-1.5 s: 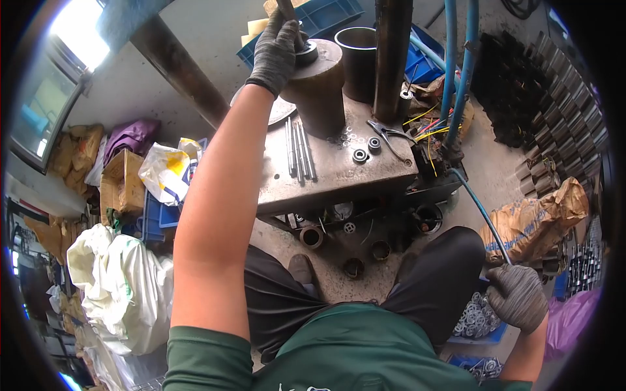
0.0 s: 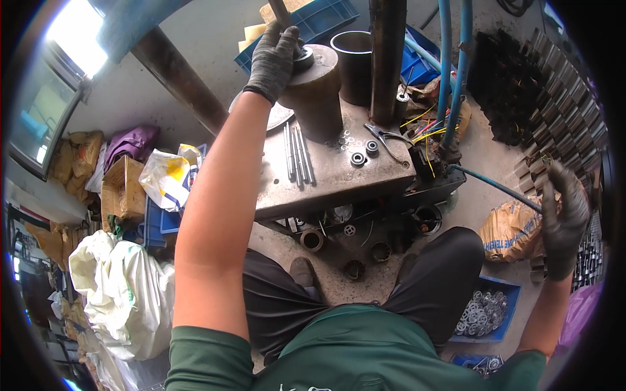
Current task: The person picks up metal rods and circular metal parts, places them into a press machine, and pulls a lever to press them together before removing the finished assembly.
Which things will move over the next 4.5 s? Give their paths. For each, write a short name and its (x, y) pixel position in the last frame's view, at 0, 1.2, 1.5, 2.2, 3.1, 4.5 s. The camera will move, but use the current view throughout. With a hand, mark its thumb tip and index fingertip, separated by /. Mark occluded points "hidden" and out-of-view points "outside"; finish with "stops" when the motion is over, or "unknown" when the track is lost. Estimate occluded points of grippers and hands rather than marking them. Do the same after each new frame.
blue press lever with ball knob: (507, 190) (494, 199) (502, 209) stops
steel sleeve tube: (280, 12) (311, 121) (326, 159) (318, 166) stops
assembled shaft with rotor and bearing: (299, 57) (343, 216) (343, 220) (341, 247) (343, 211) (244, 198)
left hand: (293, 30)/(296, 26) (323, 163)/(350, 175) (332, 187)/(349, 193) (335, 205)/(350, 220) (307, 198)/(329, 193) (244, 194)/(224, 188)
right hand: (552, 186)/(554, 162) (486, 274)/(493, 250) (402, 191)/(398, 178) (365, 210)/(361, 202) (346, 234)/(348, 195) (348, 190)/(338, 177)

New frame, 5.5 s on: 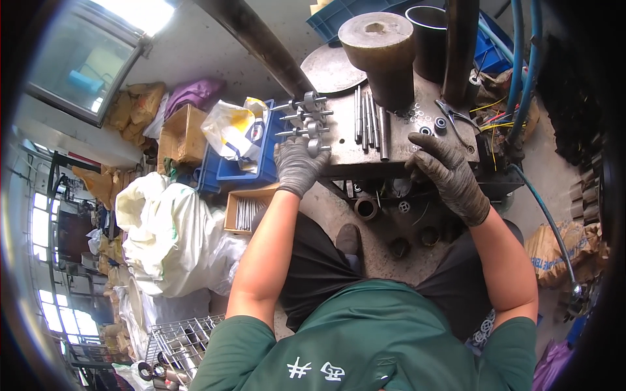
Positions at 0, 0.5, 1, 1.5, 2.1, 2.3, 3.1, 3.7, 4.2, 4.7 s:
steel rod: (356, 117) (356, 117) (356, 117) (356, 117) (349, 128) (355, 149) (423, 167) (422, 170) (422, 165) (458, 122)
small ball bearing: (440, 123) (443, 124) (445, 126) (447, 127) (467, 115) (462, 127) (436, 137) (433, 149) (435, 150) (458, 123)
left hand: (326, 152)/(305, 141) (326, 135)/(310, 122) (330, 131)/(312, 131) (364, 150)/(365, 134) (364, 159)/(356, 149) (363, 171)/(352, 156) (421, 203)/(426, 188) (418, 199)/(421, 179) (414, 195)/(418, 174) (386, 141)/(380, 122)
right hand: (417, 155)/(407, 140) (432, 123)/(430, 111) (439, 127)/(440, 116) (443, 131)/(446, 124) (471, 115)/(469, 108) (468, 126)/(461, 114) (439, 147)/(432, 128) (435, 141)/(422, 138) (431, 149)/(421, 140) (449, 126)/(450, 115)

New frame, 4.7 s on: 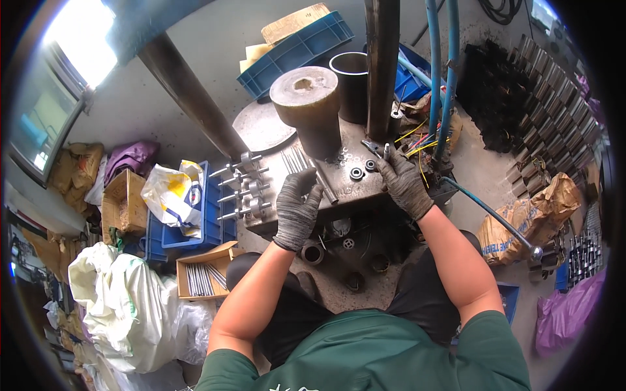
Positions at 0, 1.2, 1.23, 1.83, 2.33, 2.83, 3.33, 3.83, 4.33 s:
steel rod: (385, 156) (501, 278) (503, 282) (484, 335) hidden hidden hidden hidden hidden
left hand: (322, 188)/(314, 172) (300, 110)/(306, 83) (295, 109)/(300, 81) (269, 106)/(275, 76) (299, 125)/(301, 89) (308, 193)/(302, 171) (296, 174)/(289, 162) (294, 174)/(287, 162) (311, 179)/(304, 168)
right hand: (378, 162)/(377, 151) (497, 279)/(490, 270) (501, 280)/(495, 273) (482, 337)/(484, 334) (486, 339)/(486, 336) (483, 342)/(483, 342) (481, 338)/(482, 338) (477, 328)/(488, 329) (491, 326)/(494, 331)

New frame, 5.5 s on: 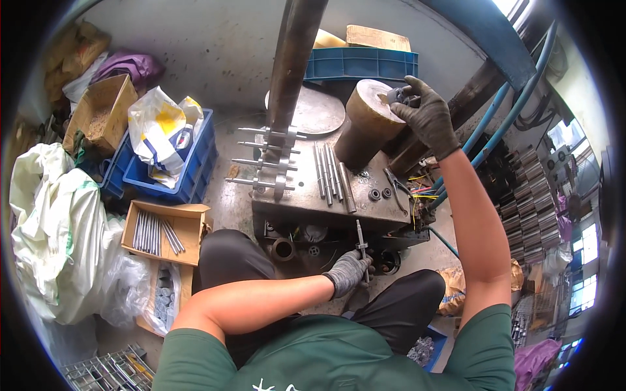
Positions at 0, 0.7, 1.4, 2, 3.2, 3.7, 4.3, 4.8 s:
blue press lever with ball knob: (444, 243) (444, 243) (464, 262) (489, 226) (468, 259) (451, 269) stops
steel sleeve tube: (346, 188) (346, 185) (361, 170) (315, 16) (388, 24) (400, 30) (401, 37) (397, 44)
steel rod: (363, 249) (360, 237) (348, 225) (363, 69) (381, 71) (389, 73) stops
small ball bearing: (362, 245) (358, 229) (350, 210) (355, 50) (386, 58) (394, 61) stops
left hand: (371, 259)/(372, 259) (368, 243)/(367, 245) (353, 228)/(354, 219) (366, 64)/(362, 48) (390, 74)/(386, 68) (397, 79)/(390, 73) (399, 77)/(393, 73) (400, 79)/(395, 77)
right hand: (391, 107)/(404, 80) (424, 139)/(425, 118) (478, 290)/(483, 277) (516, 185)/(521, 180) (468, 294)/(472, 282) (446, 323)/(447, 317) (459, 314)/(458, 303) (456, 316)/(456, 306)

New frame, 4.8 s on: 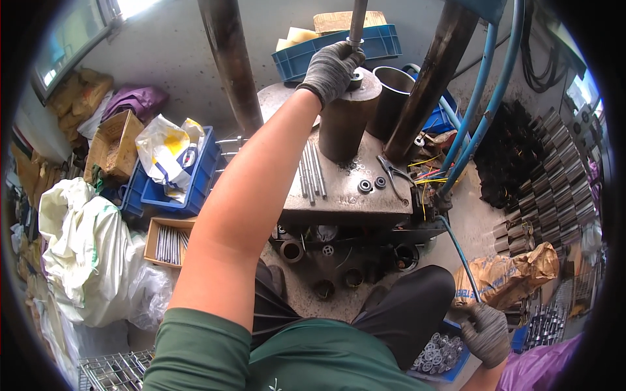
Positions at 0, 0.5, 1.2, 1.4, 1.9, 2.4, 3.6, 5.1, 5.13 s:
blue press lever with ball knob: (465, 262) (492, 221) (465, 259) (466, 263) (464, 263) (466, 262) (494, 229) (486, 259) (486, 259)
steel sleeve tube: (358, 20) (358, 22) (356, 25) (356, 25) (355, 28) (356, 30) (355, 30) (332, 186) (333, 186)
steel rod: (353, 55) (353, 56) (353, 57) (353, 56) (353, 59) (352, 61) (352, 61) (334, 234) (335, 233)
small ball bearing: (354, 42) (355, 42) (353, 42) (354, 42) hidden hidden hidden (335, 219) (336, 219)
round perforated metal rotor: (354, 80) (354, 80) (354, 80) (354, 80) (354, 80) (354, 80) (352, 79) (337, 246) (338, 246)
left hand: (363, 55)/(361, 54) (362, 56)/(361, 54) (362, 59)/(358, 54) (362, 56)/(357, 52) (354, 43)/(357, 55) (355, 48)/(355, 56) (354, 44)/(358, 49) (336, 210)/(344, 222) (336, 209)/(344, 222)
right hand: (467, 322)/(468, 309) (536, 193)/(540, 171) (471, 318)/(470, 305) (465, 322)/(465, 315) (463, 323)/(465, 317) (468, 319)/(468, 311) (544, 210)/(545, 191) (396, 233)/(393, 224) (392, 228)/(389, 220)

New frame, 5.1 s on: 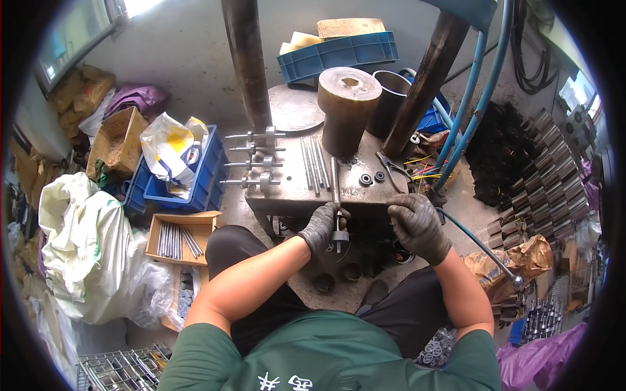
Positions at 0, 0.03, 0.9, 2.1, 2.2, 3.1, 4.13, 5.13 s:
steel rod: (338, 223) (339, 223) (252, 149) stops
small ball bearing: (337, 212) (338, 212) hidden (249, 150) (249, 150) (249, 150) (249, 150) hidden
round perforated metal rotor: (339, 238) (340, 237) (265, 151) stops
steel rod: (305, 164) (305, 164) (305, 164) (303, 162) (304, 167) (372, 203) (370, 206) (444, 240)
left hand: (338, 203)/(346, 214) (338, 203)/(346, 214) (239, 140)/(243, 145) (307, 198)/(302, 188) (305, 202)/(299, 191) (365, 233)/(368, 221) (357, 231)/(362, 215) (335, 257)/(347, 246)
right hand: (396, 219)/(394, 211) (392, 216)/(390, 209) (383, 189)/(380, 182) (381, 188)/(384, 183) (382, 189)/(384, 183) (387, 177)/(382, 162) (388, 179)/(372, 178) (436, 248)/(435, 238)

